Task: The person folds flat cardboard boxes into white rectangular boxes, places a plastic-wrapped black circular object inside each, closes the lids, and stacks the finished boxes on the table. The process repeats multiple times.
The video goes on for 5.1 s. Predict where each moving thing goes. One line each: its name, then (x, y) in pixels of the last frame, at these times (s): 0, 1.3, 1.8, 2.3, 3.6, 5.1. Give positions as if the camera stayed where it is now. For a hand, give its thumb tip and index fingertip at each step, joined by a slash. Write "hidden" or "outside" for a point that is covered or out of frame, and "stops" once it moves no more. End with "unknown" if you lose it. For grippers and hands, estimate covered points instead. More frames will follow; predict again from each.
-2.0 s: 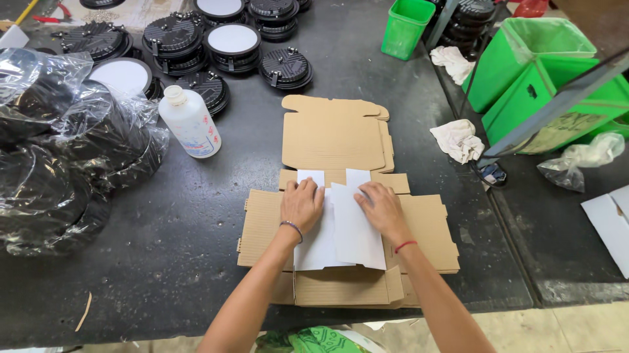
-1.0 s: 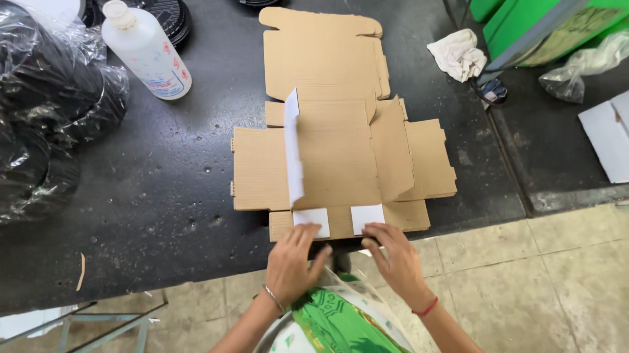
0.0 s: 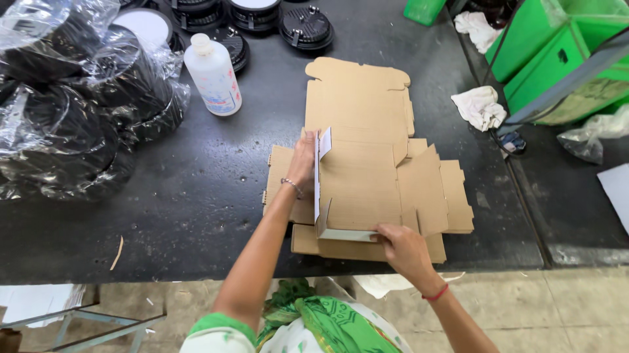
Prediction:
white and brown cardboard box: (360, 184) (373, 194) (361, 197) (358, 195) (369, 195) (371, 192)
left hand: (308, 130)/(319, 129) (336, 173)/(320, 154) (310, 185)/(303, 167) (304, 204)/(299, 184) (409, 225)/(408, 180) (415, 167)/(418, 168)
right hand: (383, 239)/(373, 230) (356, 244)/(352, 238) (347, 244)/(353, 238) (344, 238)/(348, 232) (430, 197)/(416, 184) (416, 203)/(423, 185)

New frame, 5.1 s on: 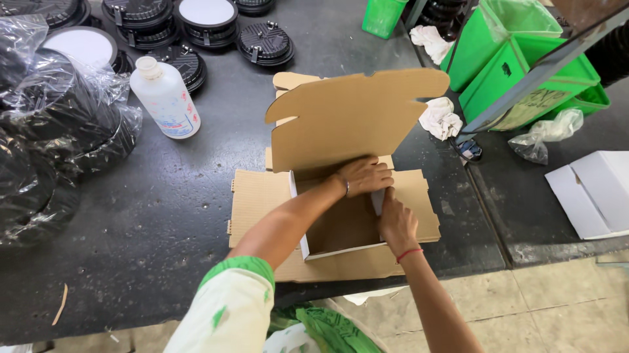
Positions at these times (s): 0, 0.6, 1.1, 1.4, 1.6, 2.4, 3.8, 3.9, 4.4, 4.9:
white and brown cardboard box: (340, 208) (354, 191) (353, 195) (344, 201) (329, 202) (324, 199) (324, 212) (324, 211) (336, 171) (335, 151)
plastic-wrapped black round object: (14, 49) (14, 49) outside outside (6, 116) (319, 190) hidden hidden hidden hidden
left hand: (381, 180)/(385, 181) (389, 175)/(400, 166) outside outside (49, 110)/(37, 83) (319, 192)/(308, 176) (275, 260)/(281, 215) (277, 254)/(283, 214) (288, 165)/(269, 129) (293, 128)/(287, 116)
right hand: (386, 214)/(391, 196) (394, 201)/(399, 182) (383, 195)/(390, 175) (387, 207)/(395, 186) (379, 211)/(385, 194) (397, 209)/(402, 194) (367, 266)/(368, 219) (363, 264)/(368, 219) (387, 179)/(395, 160) (404, 144)/(401, 129)

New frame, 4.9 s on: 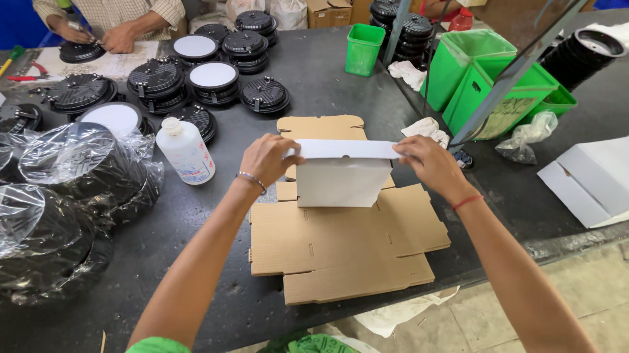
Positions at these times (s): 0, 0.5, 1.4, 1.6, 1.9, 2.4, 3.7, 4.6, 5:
white and brown cardboard box: (342, 175) (343, 171) (346, 171) (346, 172) (344, 171) (342, 170) (418, 182) outside outside
left hand: (302, 159)/(295, 150) (306, 120)/(299, 130) (309, 123)/(302, 129) (308, 120)/(301, 126) (307, 122)/(299, 129) (307, 131)/(300, 135) (387, 201)/(388, 157) outside outside
right hand: (402, 161)/(397, 148) (395, 137)/(396, 130) (396, 160)/(397, 143) (394, 160)/(395, 143) (392, 157)/(394, 141) (393, 157)/(393, 140) (448, 265)/(445, 257) outside outside

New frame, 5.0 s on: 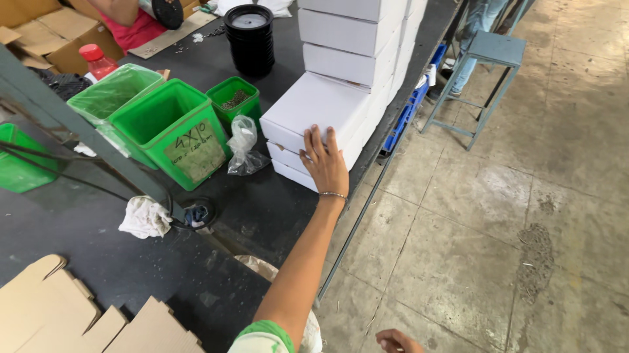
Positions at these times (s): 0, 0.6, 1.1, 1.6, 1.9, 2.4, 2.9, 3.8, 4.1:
white and brown cardboard box: (316, 115) (293, 135) hidden hidden hidden hidden hidden hidden hidden
white and brown cardboard box: (84, 338) (84, 338) outside outside outside outside outside outside outside
left hand: (342, 152)/(330, 129) (220, 336)/(186, 318) outside outside outside outside outside outside outside
right hand: (379, 335)/(376, 334) (305, 323)/(299, 316) (218, 332)/(224, 298) (208, 312)/(208, 307) (224, 321)/(220, 317) outside (140, 348)/(145, 344) outside/(109, 347) (112, 320)/(120, 332)

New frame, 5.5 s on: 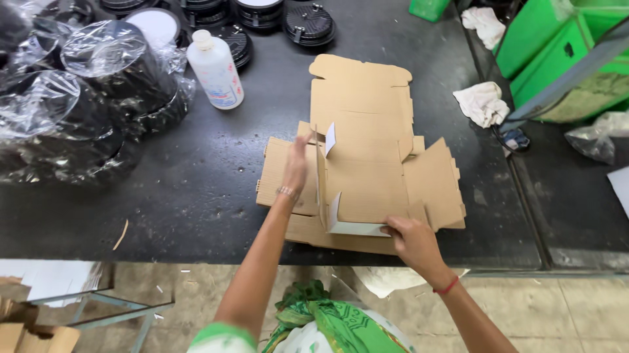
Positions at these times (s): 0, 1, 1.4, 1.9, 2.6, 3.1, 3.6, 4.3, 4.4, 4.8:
left hand: (300, 134)/(311, 127) (323, 166)/(318, 154) (341, 173)/(321, 152) (316, 183)/(304, 165) (308, 193)/(303, 175) (311, 205)/(304, 179) (358, 194)/(353, 151) (406, 207)/(407, 182) (390, 197)/(393, 184) (414, 174)/(427, 174)
right hand: (393, 231)/(383, 223) (354, 239)/(337, 222) (354, 237)/(365, 230) (351, 239)/(361, 234) (345, 231)/(351, 226) (345, 230)/(350, 226) (410, 214)/(406, 207) (413, 186)/(420, 179) (397, 189)/(412, 180) (401, 204)/(424, 185)

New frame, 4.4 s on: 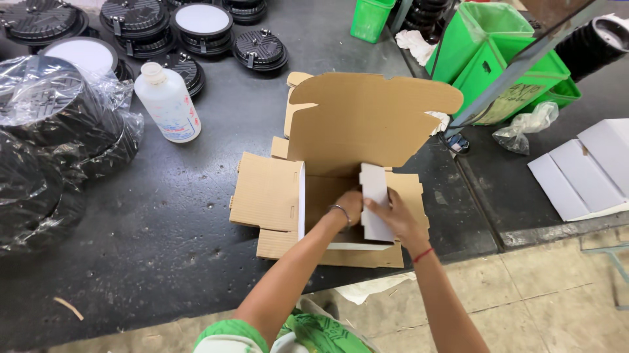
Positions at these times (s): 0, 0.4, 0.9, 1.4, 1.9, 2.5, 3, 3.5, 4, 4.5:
white and brown cardboard box: (342, 206) (344, 210) (350, 212) (358, 192) (358, 203) (333, 202) (336, 198) (334, 195) (334, 202) (328, 201)
plastic-wrapped black round object: (20, 186) (20, 186) (20, 186) (20, 186) outside (340, 199) (335, 192) (335, 192) hidden hidden
left hand: (362, 209)/(363, 195) (383, 185)/(394, 183) (393, 184)/(396, 184) (212, 144)/(196, 122) outside (328, 199)/(318, 183) (324, 164)/(299, 149) (301, 124)/(288, 111) (290, 216)/(290, 210) (292, 247)/(285, 213)
right hand: (370, 201)/(380, 190) (374, 214)/(392, 193) (393, 213)/(396, 195) (381, 185)/(388, 167) (392, 201)/(402, 181) (372, 208)/(385, 189) (396, 176)/(407, 164) (374, 138)/(388, 117) (387, 216)/(374, 200) (374, 244)/(370, 206)

